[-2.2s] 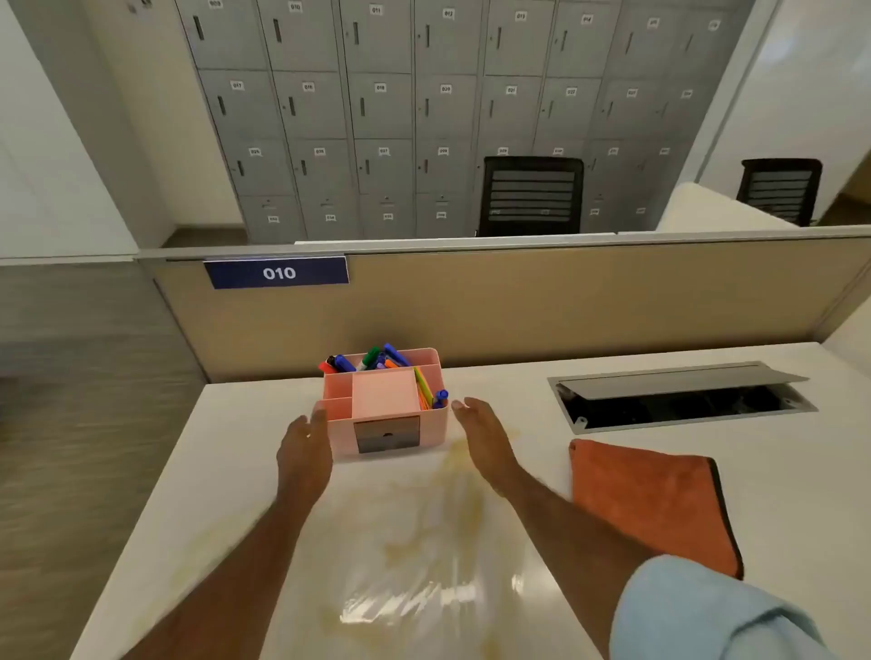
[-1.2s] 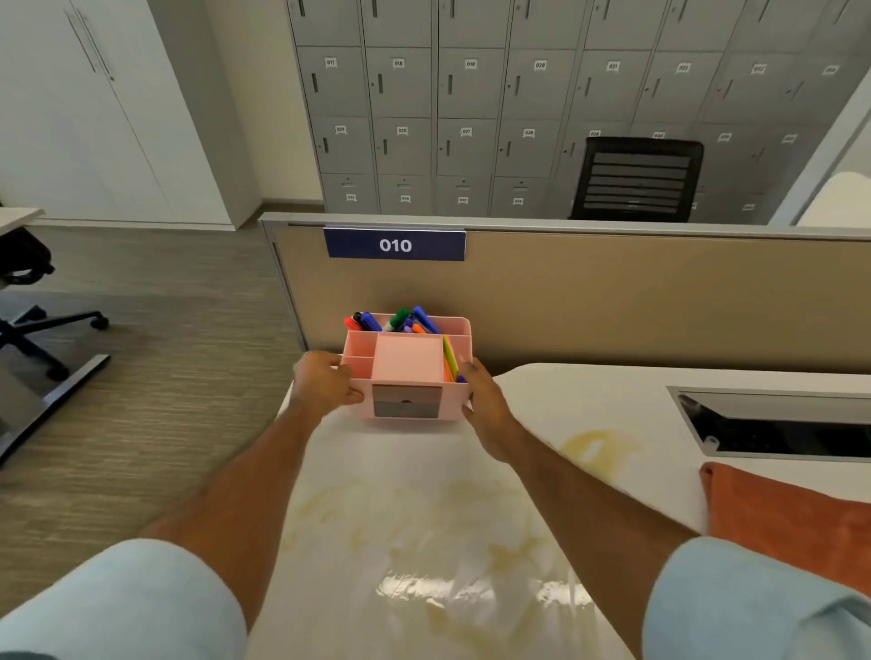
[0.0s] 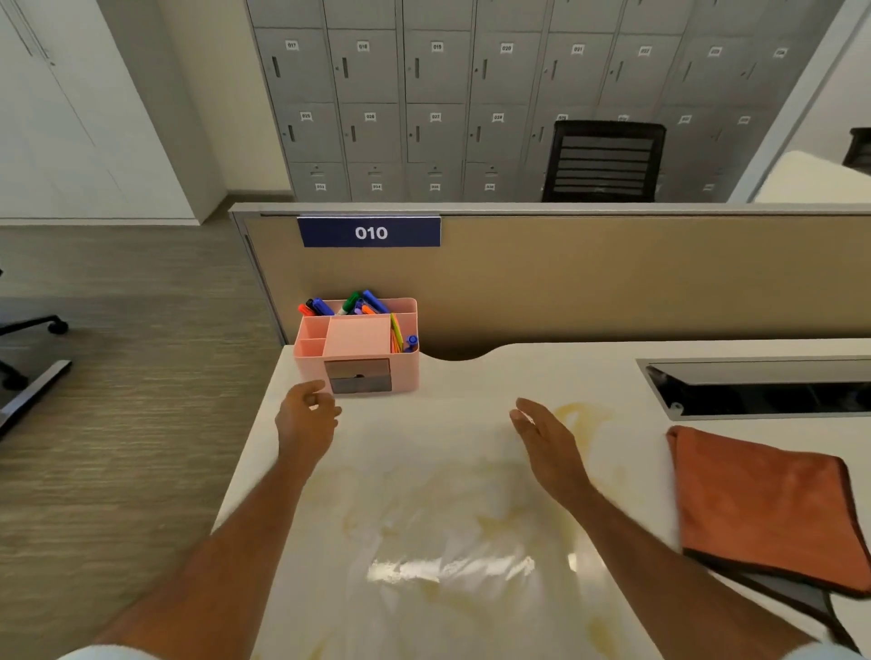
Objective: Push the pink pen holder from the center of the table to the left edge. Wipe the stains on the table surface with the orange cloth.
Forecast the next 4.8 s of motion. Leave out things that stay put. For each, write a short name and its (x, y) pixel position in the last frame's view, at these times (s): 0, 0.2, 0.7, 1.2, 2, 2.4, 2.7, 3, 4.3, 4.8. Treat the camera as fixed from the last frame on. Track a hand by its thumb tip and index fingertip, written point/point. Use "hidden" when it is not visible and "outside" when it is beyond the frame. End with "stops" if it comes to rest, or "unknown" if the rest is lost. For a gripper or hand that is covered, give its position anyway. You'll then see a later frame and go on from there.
orange cloth with black trim: (766, 506) (766, 506) (756, 506) (753, 502) (635, 460) (561, 458) (596, 481) (529, 476) (595, 535) (529, 511)
left hand: (324, 395)/(319, 385) (398, 405)/(399, 396) (672, 513)/(656, 491) (724, 489)/(681, 478) (599, 472)/(564, 442) (526, 504)/(517, 478) (402, 536)/(397, 506) (351, 578)/(341, 542) outside/(325, 638) (463, 635)/(422, 590)
right hand: (514, 414)/(513, 403) (607, 454)/(609, 434) (813, 537)/(857, 529) (802, 516)/(820, 526) (624, 447)/(661, 416) (527, 465)/(537, 429) (575, 492)/(573, 450) (498, 495)/(495, 452) (566, 568)/(557, 513) (507, 545)/(499, 494)

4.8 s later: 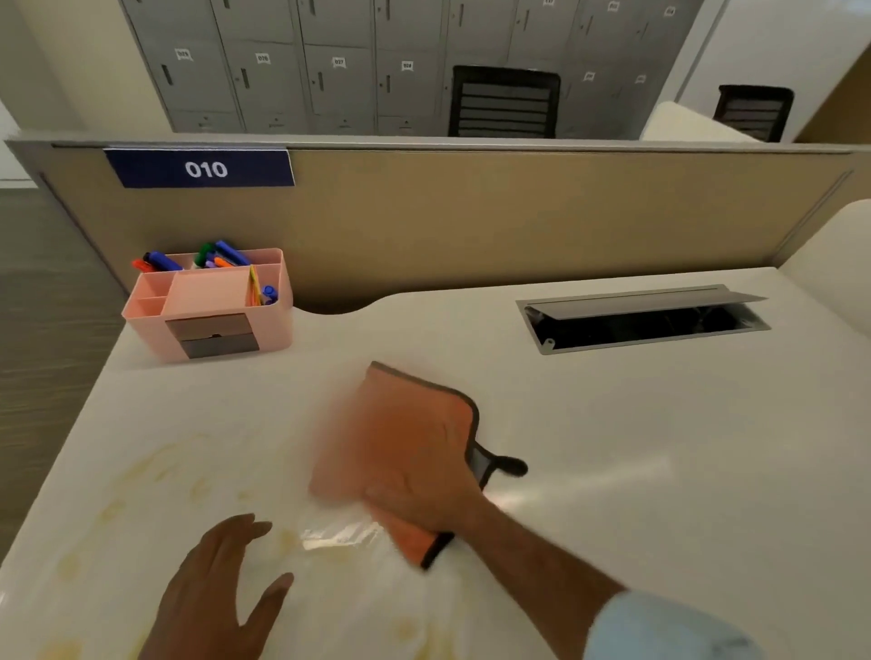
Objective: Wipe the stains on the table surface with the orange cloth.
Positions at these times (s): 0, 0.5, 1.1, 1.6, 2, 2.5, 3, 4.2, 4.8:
orange cloth with black trim: (401, 453) (501, 383) (453, 424) (367, 468) (347, 402) (258, 429) (176, 456) (169, 552) outside
left hand: (296, 579)/(269, 544) (290, 570)/(264, 536) (203, 562)/(185, 518) (196, 510)/(165, 464) (11, 654)/outside outside outside outside outside
right hand: (370, 487)/(366, 440) (473, 392)/(493, 361) (426, 435)/(425, 400) (338, 487)/(331, 443) (293, 424)/(339, 353) (212, 442)/(235, 385) (122, 480)/(127, 422) (113, 594)/(101, 530) outside

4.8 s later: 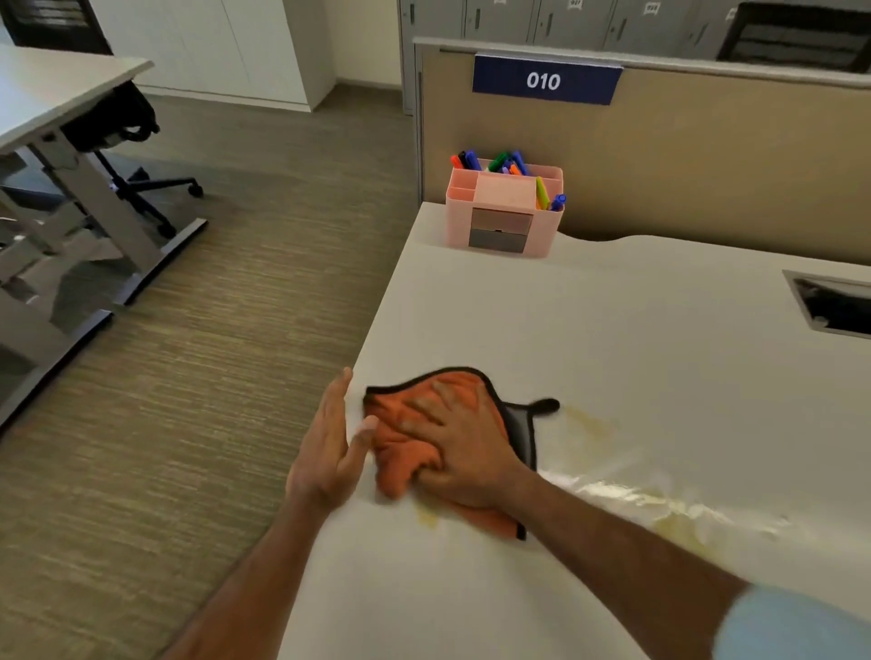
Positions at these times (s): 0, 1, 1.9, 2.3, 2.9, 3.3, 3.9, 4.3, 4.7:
orange cloth with black trim: (446, 440) (497, 402) (542, 446) (519, 501) (566, 542) (584, 554) (670, 566) (590, 525) (752, 514)
left hand: (371, 415)/(349, 372) (432, 353)/(422, 313) (433, 353)/(423, 315) (431, 354)/(422, 317) (432, 389)/(427, 347) (454, 401)/(442, 352) (490, 400)/(473, 349) (501, 401)/(482, 350) (499, 402)/(483, 352)
right hand: (409, 470)/(390, 416) (453, 414)/(461, 367) (507, 446)/(496, 403) (486, 525)/(469, 474) (520, 552)/(521, 491) (544, 578)/(534, 510) (638, 592)/(618, 523) (551, 549)/(550, 485) (689, 486)/(694, 455)

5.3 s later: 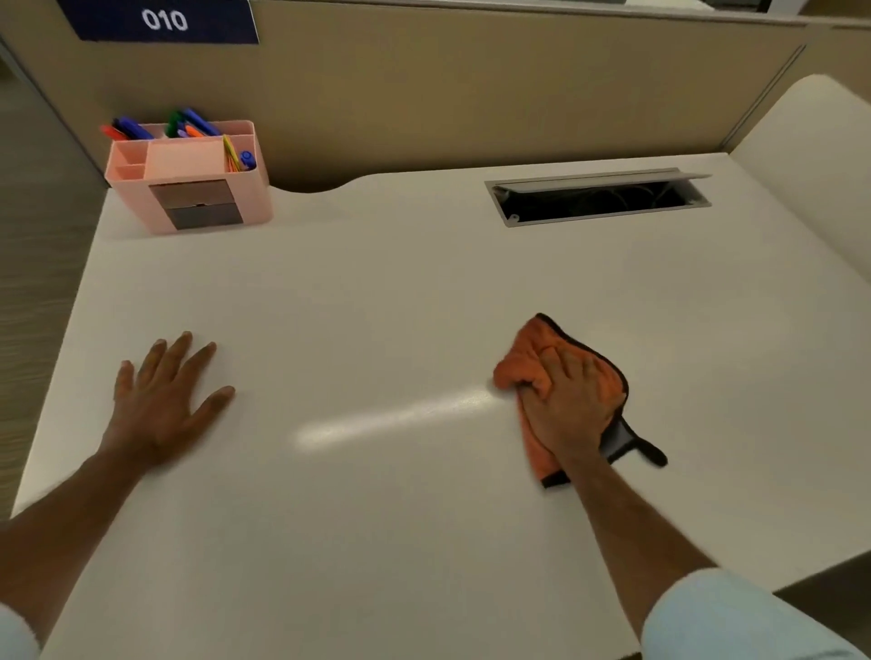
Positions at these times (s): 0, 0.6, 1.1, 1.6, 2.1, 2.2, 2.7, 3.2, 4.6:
orange cloth with black trim: (561, 392) (564, 459) (443, 496) (532, 315) (581, 426) (581, 397) (474, 236) (349, 269) (461, 352)
left hand: (225, 387)/(208, 343) (296, 386)/(278, 342) (318, 378)/(296, 338) (311, 386)/(289, 346) (309, 382)/(286, 349) (309, 379)/(286, 348) (318, 369)/(293, 349) (307, 366)/(281, 339) (269, 335)/(254, 323)
right hand: (528, 378)/(548, 350) (531, 462)/(532, 418) (411, 534)/(398, 484) (497, 312)/(510, 285) (550, 482)/(539, 413) (547, 435)/(543, 377) (443, 242)/(453, 212) (313, 287)/(316, 245) (437, 362)/(435, 325)

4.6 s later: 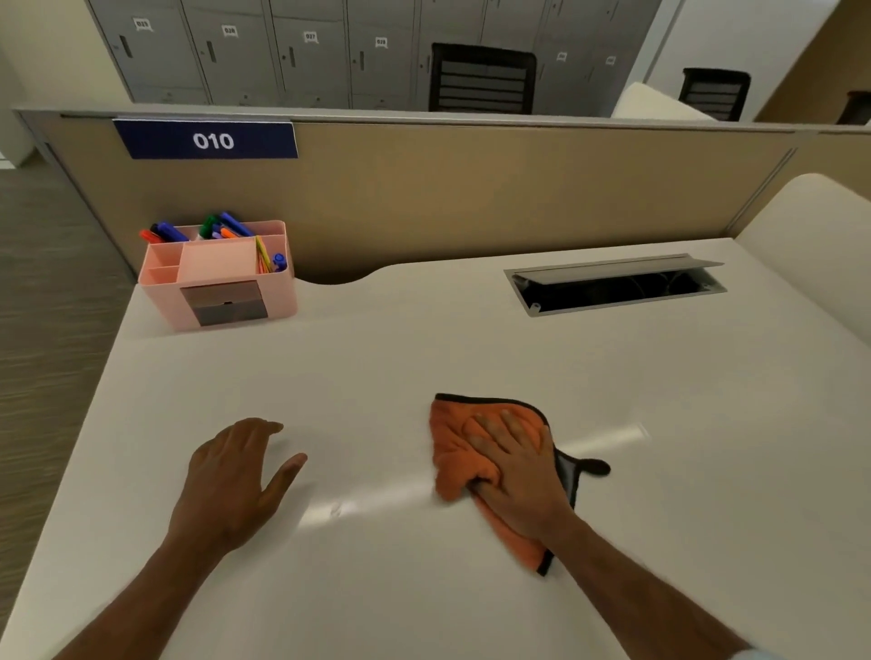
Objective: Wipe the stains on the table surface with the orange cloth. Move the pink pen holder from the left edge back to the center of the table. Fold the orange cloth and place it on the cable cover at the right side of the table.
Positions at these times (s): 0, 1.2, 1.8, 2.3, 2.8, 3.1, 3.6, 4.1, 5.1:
pink pen holder: (219, 274) (220, 273) (283, 284) (358, 304) stops
orange cloth with black trim: (499, 467) (488, 448) (488, 448) (488, 448) (512, 434) (522, 430) (623, 381) (640, 344) (637, 337)
left hand: (297, 454)/(278, 434) (162, 270)/(148, 288) (222, 293)/(211, 289) (301, 312)/(292, 306) (468, 407)/(423, 396) (474, 424)/(449, 419) (548, 341)/(553, 343) (591, 360)/(567, 316) (632, 375)/(594, 324)
right hand: (471, 474)/(466, 430) (282, 268)/(308, 275) (332, 275)/(339, 283) (412, 295)/(419, 303) (457, 387)/(474, 363) (496, 389)/(502, 378) (649, 333)/(646, 327) (663, 332)/(662, 297) (620, 354)/(628, 322)

